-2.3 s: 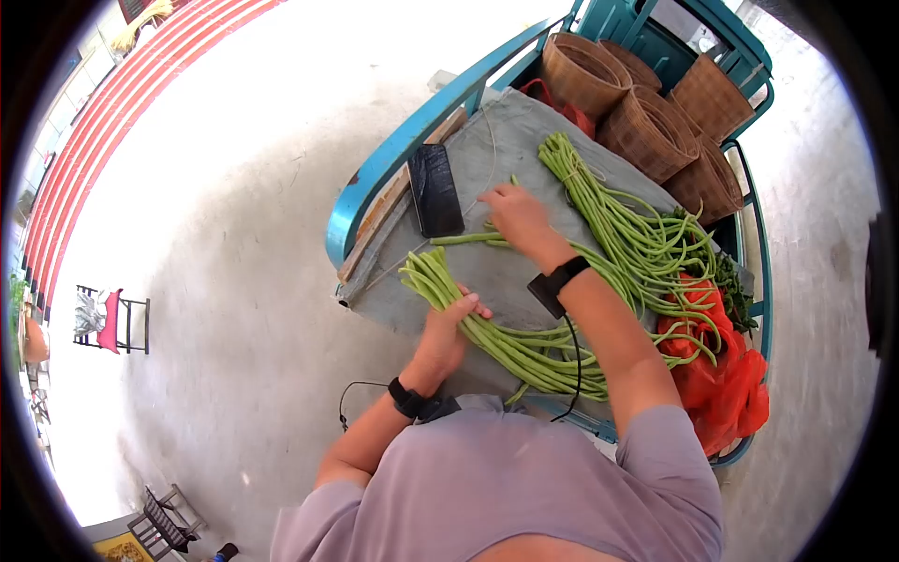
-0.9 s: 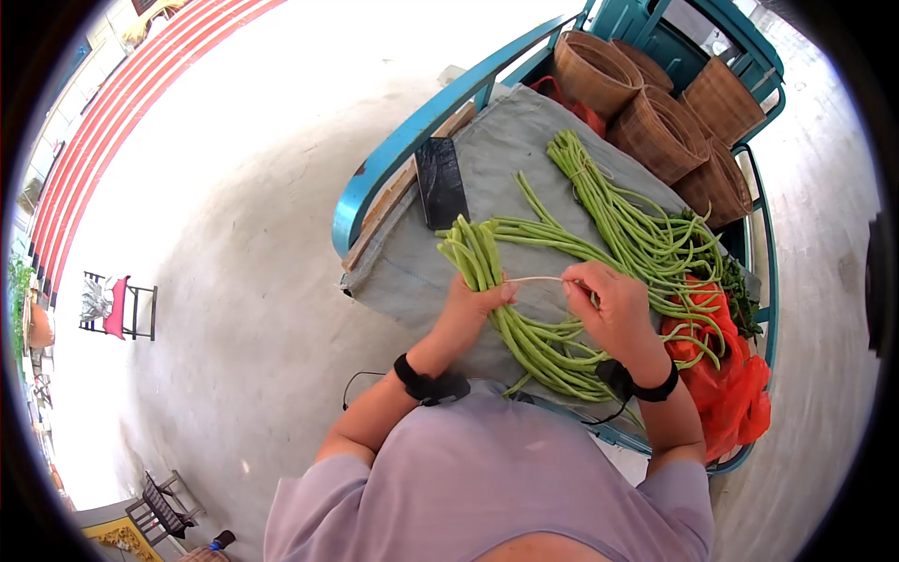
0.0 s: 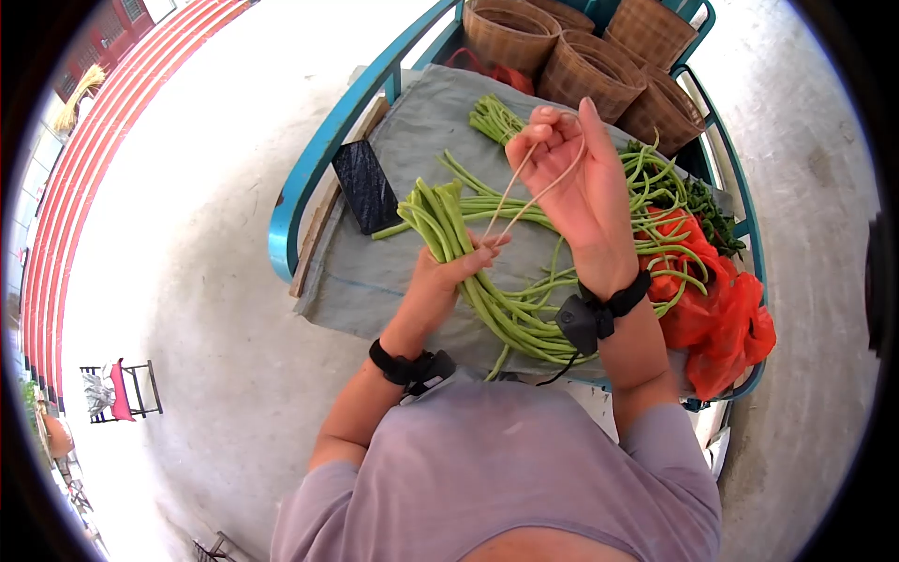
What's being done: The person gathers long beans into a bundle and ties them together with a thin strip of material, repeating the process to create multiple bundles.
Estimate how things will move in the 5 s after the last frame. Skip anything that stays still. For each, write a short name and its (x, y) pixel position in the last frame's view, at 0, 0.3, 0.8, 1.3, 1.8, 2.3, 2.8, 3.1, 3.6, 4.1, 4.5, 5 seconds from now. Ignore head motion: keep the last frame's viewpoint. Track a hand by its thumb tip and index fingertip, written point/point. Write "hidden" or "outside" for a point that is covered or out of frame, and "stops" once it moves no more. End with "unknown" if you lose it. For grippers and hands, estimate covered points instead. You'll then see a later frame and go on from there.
bunch of long green beans: (503, 315) (499, 312) (500, 311) (493, 311) (493, 309) (497, 315) (500, 315) (501, 315) (485, 311) (488, 308) (479, 302) (484, 310)
thin straw tying strip: (517, 176) (489, 176) (513, 250) (571, 219) (582, 231) (586, 442) (585, 409) (583, 401) (564, 185) (481, 197) (477, 213) (473, 228)
left hand: (486, 251)/(481, 247) (472, 250)/(466, 246) (489, 259)/(483, 250) (451, 249)/(443, 245) (440, 251)/(432, 248) (438, 254)/(432, 250) (438, 258)/(431, 256) (435, 255)/(430, 252) (433, 253)/(429, 251) (439, 250)/(435, 247) (447, 249)/(441, 233) (457, 248)/(458, 247)
right hand: (587, 106)/(574, 125) (547, 118)/(524, 117) (618, 182)/(582, 236) (700, 298)/(630, 305) (683, 533)/(628, 446) (794, 464)/(761, 483) (798, 478)/(762, 479) (739, 488)/(708, 464) (593, 198)/(583, 201) (498, 199)/(497, 178) (467, 219)/(469, 207) (510, 221)/(513, 221)

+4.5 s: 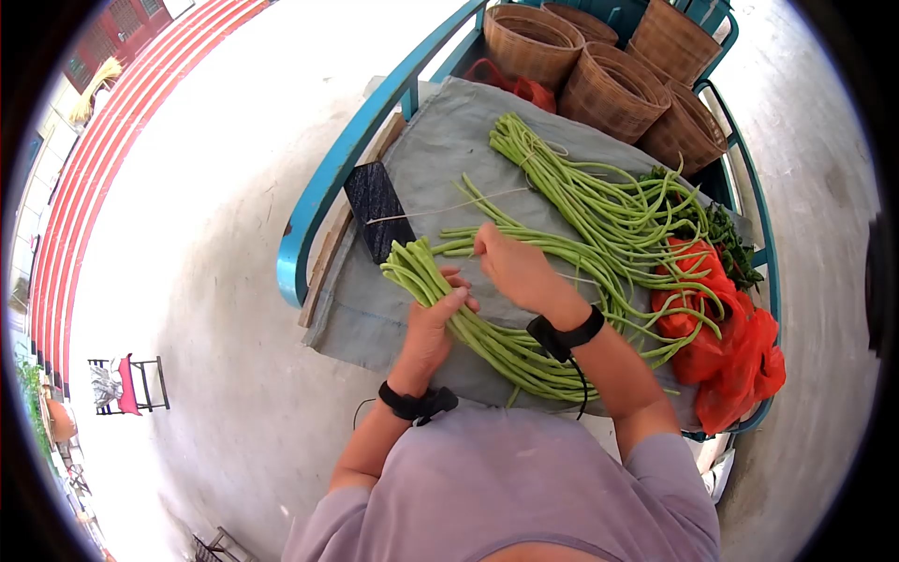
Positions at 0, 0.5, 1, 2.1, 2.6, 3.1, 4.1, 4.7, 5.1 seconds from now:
bunch of long green beans: (492, 346) (496, 351) (502, 364) (529, 371) (496, 361) (492, 354) (495, 351) (498, 360) (499, 363)
thin straw tying strip: (494, 262) (489, 269) hidden (482, 302) (505, 284) (490, 286) (488, 307) (480, 312) (491, 312)
left hand: (461, 291)/(456, 271) (472, 287)/(473, 285) (501, 287)/(494, 283) (526, 347)/(539, 323) (497, 298)/(497, 289) (470, 284)/(475, 274) (477, 314)/(491, 268) (490, 319)/(497, 297) (494, 317)/(499, 302)
right hand: (483, 256)/(485, 244) (529, 270)/(531, 269) (406, 289)/(430, 269) (470, 274)/(470, 281) (498, 286)/(488, 283) (499, 294)/(500, 285) (487, 299)/(483, 303) (494, 298)/(495, 305) (497, 293)/(500, 299)

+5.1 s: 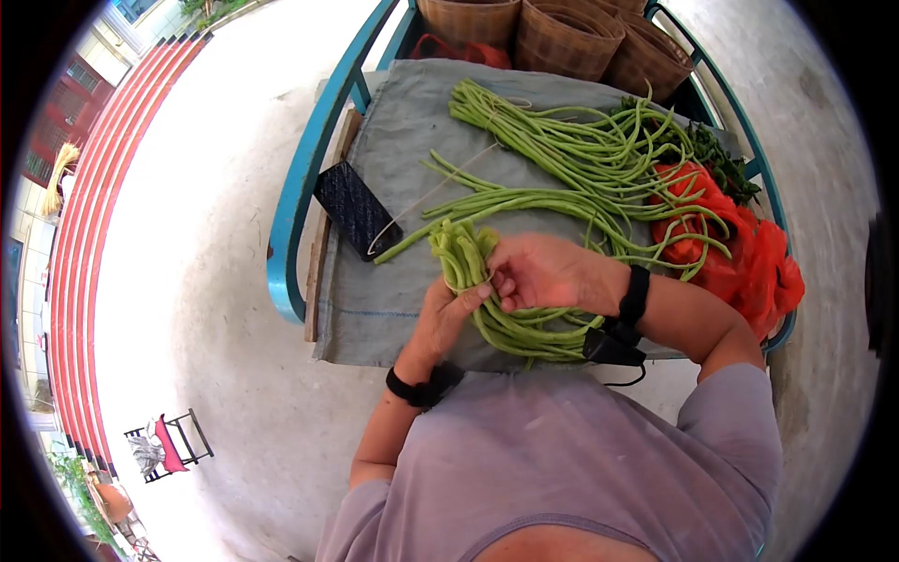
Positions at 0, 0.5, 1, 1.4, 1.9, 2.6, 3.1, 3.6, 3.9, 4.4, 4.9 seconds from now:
bunch of long green beans: (506, 332) (507, 332) (504, 331) (503, 327) (504, 319) (503, 320) (503, 322) (509, 326) (505, 308) (518, 263) (610, 153)
thin straw tying strip: (485, 282) (484, 280) (488, 284) (482, 281) (475, 272) (469, 275) (476, 285) (485, 281) (471, 254) (441, 186) (469, 98)
left hand: (489, 287)/(491, 270) (489, 281)/(486, 260) (485, 285)/(482, 270) (476, 276)/(478, 255) (477, 270)/(479, 240) (469, 273)/(482, 260) (460, 274)/(472, 262) (453, 275)/(462, 276) (441, 251)/(457, 250) (468, 193)/(463, 188) (499, 89)/(510, 92)
right hand: (485, 262)/(490, 267) (486, 265)/(491, 269) (487, 268)/(480, 267) (482, 264)/(480, 265) (482, 248)/(473, 252) (487, 255)/(486, 249) (495, 264)/(496, 255) (504, 252)/(506, 252) (502, 312)/(504, 252) (546, 318)/(539, 256) (718, 224)/(714, 169)

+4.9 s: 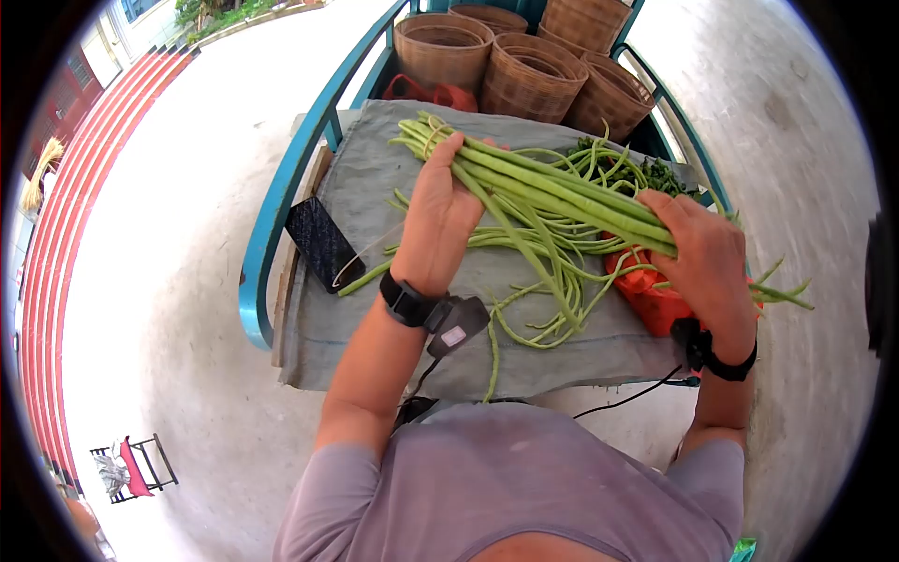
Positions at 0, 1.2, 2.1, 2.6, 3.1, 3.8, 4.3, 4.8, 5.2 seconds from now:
bunch of long green beans: (559, 191) (511, 208) stops
bunch of long green beans: (517, 239) (517, 239) (398, 280) (392, 311) (405, 335) (426, 345) (405, 354) stops
thin straw tying strip: (433, 140) (445, 159) stops
thin straw tying strip: (377, 242) (331, 154) (361, 250) (375, 289) hidden hidden (355, 295) (429, 223) (422, 249)
left hand: (456, 135)/(466, 138) (400, 289)/(411, 283) (361, 303)/(369, 292) (360, 294)/(370, 283) (359, 295)/(371, 282) (377, 301)/(391, 288) (377, 301)/(392, 279) stops
right hand: (656, 248)/(649, 199) (404, 188)/(399, 176) (426, 267)/(425, 255) (440, 283)/(439, 269) (465, 245)/(460, 241) (469, 239)/(468, 231) (404, 313)/(403, 307) (468, 236)/(467, 224) (455, 253)/(456, 245)

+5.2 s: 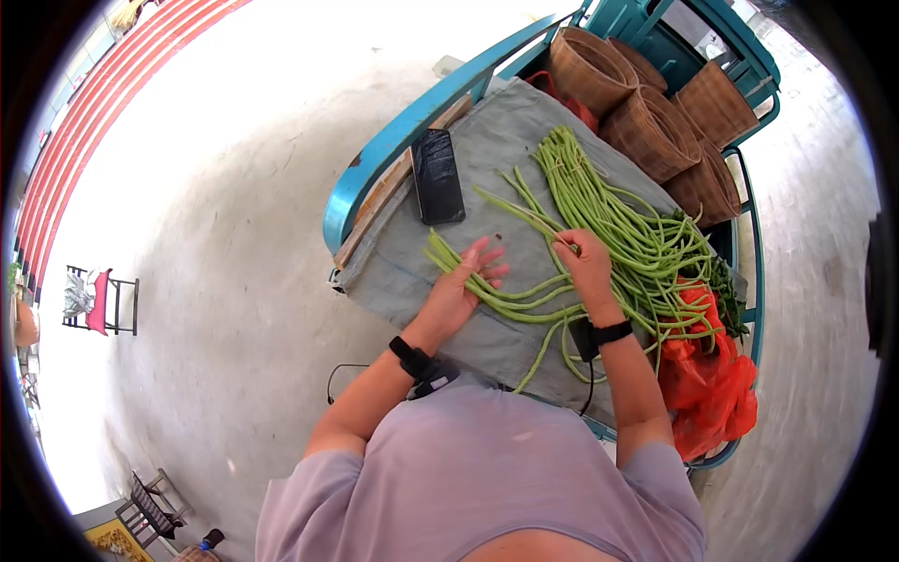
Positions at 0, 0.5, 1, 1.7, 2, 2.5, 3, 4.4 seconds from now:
bunch of long green beans: (517, 305) (511, 301) (519, 299) (498, 293) (496, 293) (516, 295) (508, 293) (520, 295)
thin straw tying strip: (551, 228) (494, 246) (548, 218) (453, 220) (434, 235) (550, 207) (496, 253) (550, 217)
left hand: (470, 252)/(486, 240) (474, 259)/(485, 240) (467, 249)/(481, 259) (470, 254)/(488, 240) (472, 252)/(489, 240) (474, 256)/(481, 263) stops
right hand: (557, 247)/(561, 241) (523, 287)/(524, 281) (564, 239)/(565, 233) (482, 263)/(482, 255) (484, 262)/(480, 255) (561, 233)/(562, 225) (521, 289)/(523, 279) (548, 241)/(552, 238)

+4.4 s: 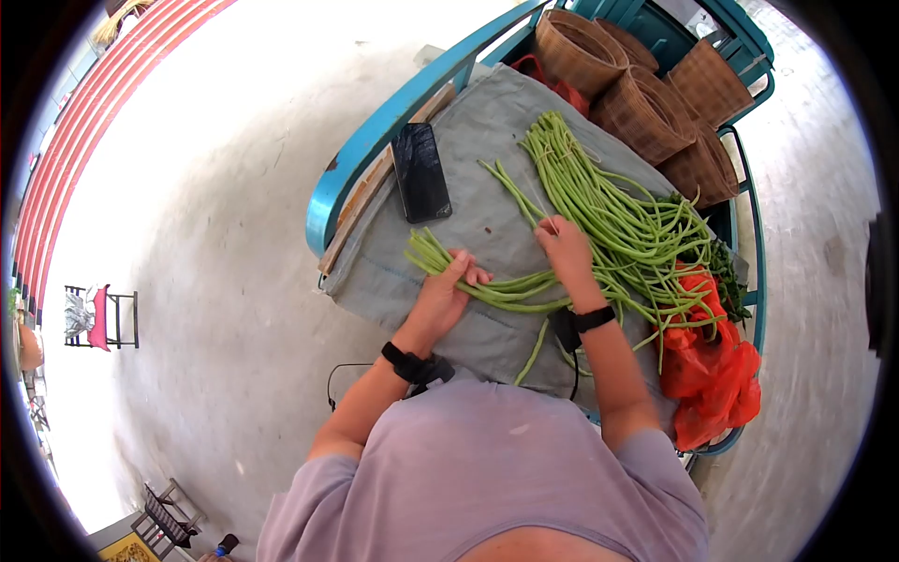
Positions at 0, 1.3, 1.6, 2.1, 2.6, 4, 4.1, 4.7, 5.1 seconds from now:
thin straw tying strip: (541, 208) (558, 235) (722, 220) (546, 260) (703, 231) (550, 204) (549, 198) (481, 259) (510, 246)
left hand: (463, 256)/(470, 259) (460, 256)/(470, 254) (459, 256)/(473, 253) (462, 264)/(475, 244) (459, 259)/(471, 239) (464, 259)/(471, 251) (464, 262)/(470, 251) (462, 261)/(467, 257) (457, 235)/(463, 267)
right hand: (539, 233)/(544, 229) (556, 258)/(559, 251) (684, 219)/(678, 214) (537, 264)/(533, 259) (648, 241)/(646, 235) (551, 229)/(552, 217) (553, 234)/(555, 222) (520, 291)/(516, 277) (531, 312)/(535, 269)

